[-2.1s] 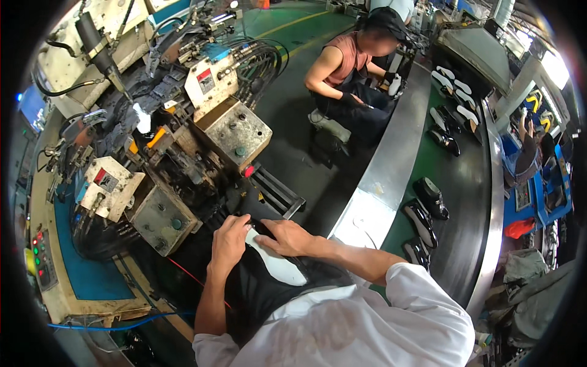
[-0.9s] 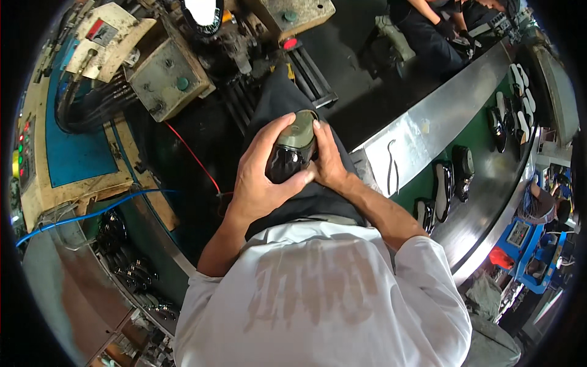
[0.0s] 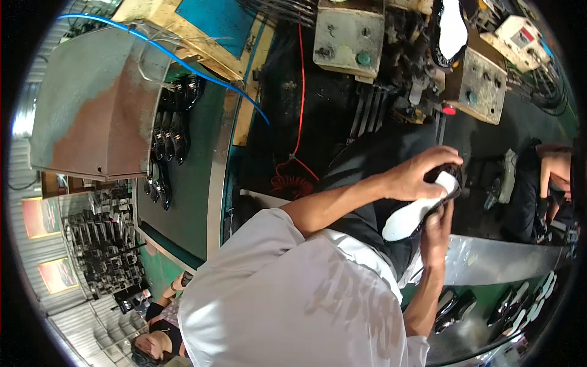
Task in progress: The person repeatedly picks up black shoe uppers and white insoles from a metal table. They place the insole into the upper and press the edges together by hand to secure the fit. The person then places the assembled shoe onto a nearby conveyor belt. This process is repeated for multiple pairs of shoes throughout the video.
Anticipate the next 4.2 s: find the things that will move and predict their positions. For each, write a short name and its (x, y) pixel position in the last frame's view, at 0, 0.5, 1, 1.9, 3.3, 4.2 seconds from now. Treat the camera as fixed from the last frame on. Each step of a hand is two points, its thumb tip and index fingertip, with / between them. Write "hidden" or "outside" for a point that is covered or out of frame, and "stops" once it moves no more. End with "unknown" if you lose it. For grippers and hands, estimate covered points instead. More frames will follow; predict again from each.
black patent shoe with white insole: (422, 204) (421, 205) (416, 209) (419, 216) (418, 214) (410, 190)
left hand: (441, 195)/(458, 163) (447, 154)/(451, 166) (438, 151)/(451, 166) (444, 181)/(454, 172) (452, 176)/(455, 170) (424, 156)/(424, 137)
right hand: (434, 213)/(444, 186) (460, 164)/(436, 150) (439, 168)/(433, 155) (448, 177)/(440, 158) (432, 186)/(445, 161) (404, 204)/(432, 178)

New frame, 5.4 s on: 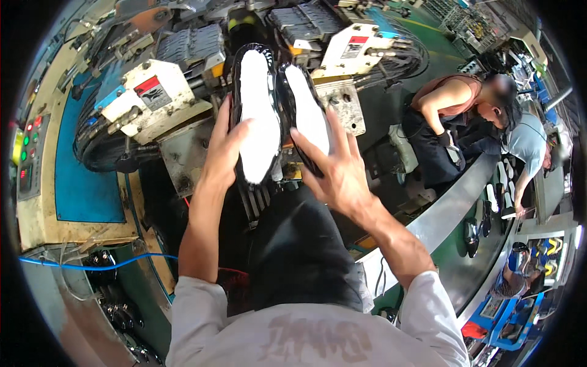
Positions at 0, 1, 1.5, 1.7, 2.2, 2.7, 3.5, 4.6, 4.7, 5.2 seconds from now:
black patent shoe with white insole: (307, 115) (270, 111) (267, 88) (264, 85) hidden hidden (258, 53) stops
black patent shoe with white insole: (257, 115) (228, 247) (237, 247) (245, 234) (247, 202) (250, 212) (149, 340) hidden hidden hidden
black patent shoe with white insole: hidden hidden hidden hidden hidden hidden hidden (368, 325) (376, 310) (395, 288)
left hand: (251, 119)/(241, 95) (215, 251)/(212, 235) (236, 267)/(217, 231) (251, 262)/(216, 225) (258, 234)/(220, 201) (252, 236)/(232, 198) (176, 350)/(154, 344) (352, 253)/(357, 247) (351, 251)/(355, 245) (386, 257)/(393, 243)
right hand: (310, 173)/(296, 136) (272, 177)/(272, 162) (263, 132)/(254, 108) (261, 125)/(251, 102) (239, 79)/(237, 57) (232, 104)/(240, 74) (261, 227)/(257, 226) (357, 335)/(374, 337) (369, 318)/(383, 321) (397, 293)/(398, 290)

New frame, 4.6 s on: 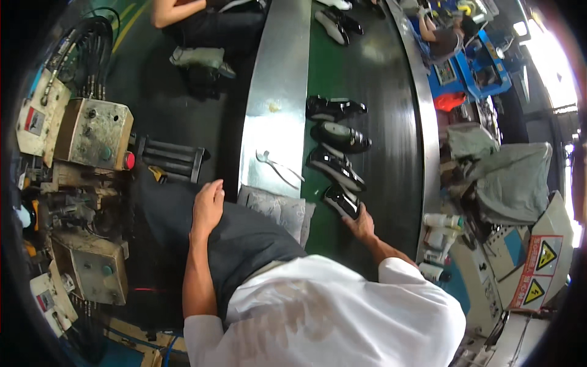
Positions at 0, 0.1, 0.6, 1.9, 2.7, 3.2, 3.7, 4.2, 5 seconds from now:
black patent shoe with white insole: (341, 201) (329, 184) (300, 163) (193, 255) (195, 249) (175, 241) (180, 226) (177, 220) (39, 212)
left hand: (223, 190)/(222, 180) (219, 189)/(218, 180) (226, 169)/(219, 148) (148, 244)/(141, 234) (154, 241)/(144, 225) (138, 233)/(140, 230) (146, 222)/(143, 212) (147, 219)/(147, 214) (91, 297)/(80, 277)
right hand: (343, 219)/(362, 202) (331, 198)/(349, 183) (300, 168)/(311, 157) (162, 248)/(152, 221) (173, 243)/(156, 209) (210, 269)/(171, 256) (225, 249)/(194, 245) (219, 242)/(193, 242) (69, 231)/(49, 228)

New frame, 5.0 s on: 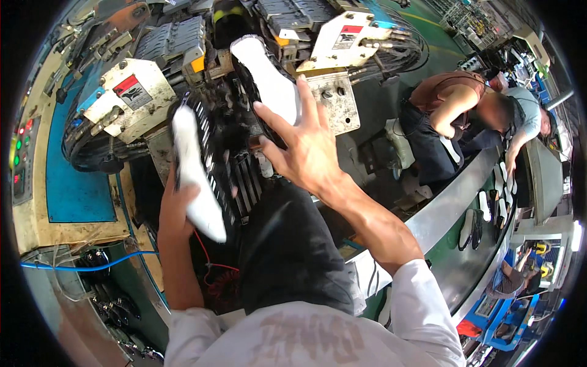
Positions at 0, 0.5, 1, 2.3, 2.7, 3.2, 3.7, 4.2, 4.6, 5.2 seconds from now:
black patent shoe with white insole: (202, 170) (201, 253) (235, 261) (260, 224) (236, 271) (153, 338) hidden hidden hidden hidden
black patent shoe with white insole: (269, 83) (238, 98) (249, 109) hidden hidden hidden hidden hidden (266, 100) (266, 100)
black patent shoe with white insole: (398, 318) (398, 318) (398, 318) (398, 318) (398, 318) (398, 318) (398, 318) (402, 321) (380, 291) (312, 270)
left hand: (197, 189)/(196, 152) (176, 253)/(206, 236) (214, 255)/(234, 243) (256, 230)/(238, 201) (232, 286)/(215, 260) (168, 339)/(160, 336) (322, 248)/(331, 234) (359, 274)/(371, 263) (377, 235)/(381, 227) (293, 217)/(294, 209)
right hand: (269, 143)/(260, 107) (237, 142)/(233, 106) (241, 144)/(234, 108) (273, 166)/(250, 165) (234, 219)/(229, 209) (277, 221)/(270, 214) (429, 301)/(432, 298) (369, 320)/(387, 314) (355, 284)/(363, 265) (300, 283)/(315, 250)

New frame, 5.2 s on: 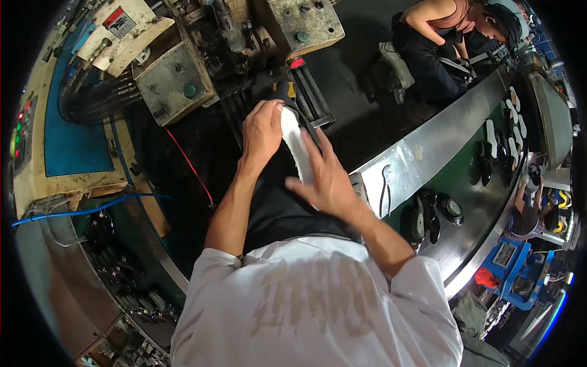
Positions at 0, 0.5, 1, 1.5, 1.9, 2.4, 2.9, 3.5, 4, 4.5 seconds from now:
black patent shoe with white insole: outside outside outside outside outside (115, 98) (162, 175) (191, 174) (196, 140) (203, 108)
black patent shoe with white insole: (298, 147) (314, 142) (311, 134) (309, 37) outside outside outside (223, 21) outside outside
left hand: (278, 106)/(279, 100) (290, 105)/(293, 100) (287, 104)/(286, 107) (217, 3)/(218, 1) (182, 63)/(143, 29) (143, 168)/(152, 122) (163, 210)/(180, 179) (177, 208)/(196, 191) (179, 182)/(202, 165) (197, 165)/(203, 144)
right hand: (293, 182)/(304, 134) (314, 191)/(306, 169) (320, 182)/(314, 159) (315, 92)/(312, 59) (237, 27)/(230, 3) (223, 33)/(215, 10) (223, 37)/(215, 13) (239, 67)/(242, 56) (216, 40)/(212, 8) (208, 24)/outside

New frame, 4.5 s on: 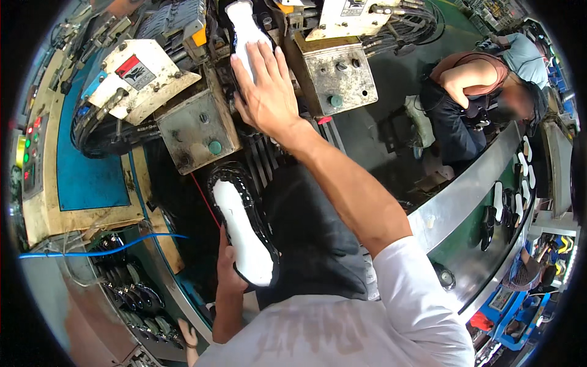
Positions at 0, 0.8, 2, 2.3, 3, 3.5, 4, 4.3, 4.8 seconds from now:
black patent shoe with white insole: (244, 225) (243, 162) (266, 338) (206, 317) (179, 336) (176, 347) hidden hidden hidden
black patent shoe with white insole: (249, 39) (221, 35) hidden hidden hidden hidden hidden hidden hidden
black patent shoe on green last: (415, 293) (415, 293) (415, 293) (415, 293) (415, 293) (415, 293) (415, 293) (415, 293) (405, 304)
left hand: (228, 250)/(231, 218) (251, 209)/(229, 171) (264, 287)/(228, 250) (232, 285)/(193, 272) (203, 335)/(186, 326) (198, 293)/(198, 294) (345, 234)/(350, 223) (352, 237)/(358, 232) (368, 239)/(374, 232)
right hand: (241, 91)/(237, 58) (213, 38)/(213, 14) (270, 249)/(259, 205) (255, 257)/(241, 229) (272, 222)/(267, 216) (316, 205)/(311, 195) (449, 237)/(451, 230) (391, 321)/(404, 314) (391, 305)/(388, 297)

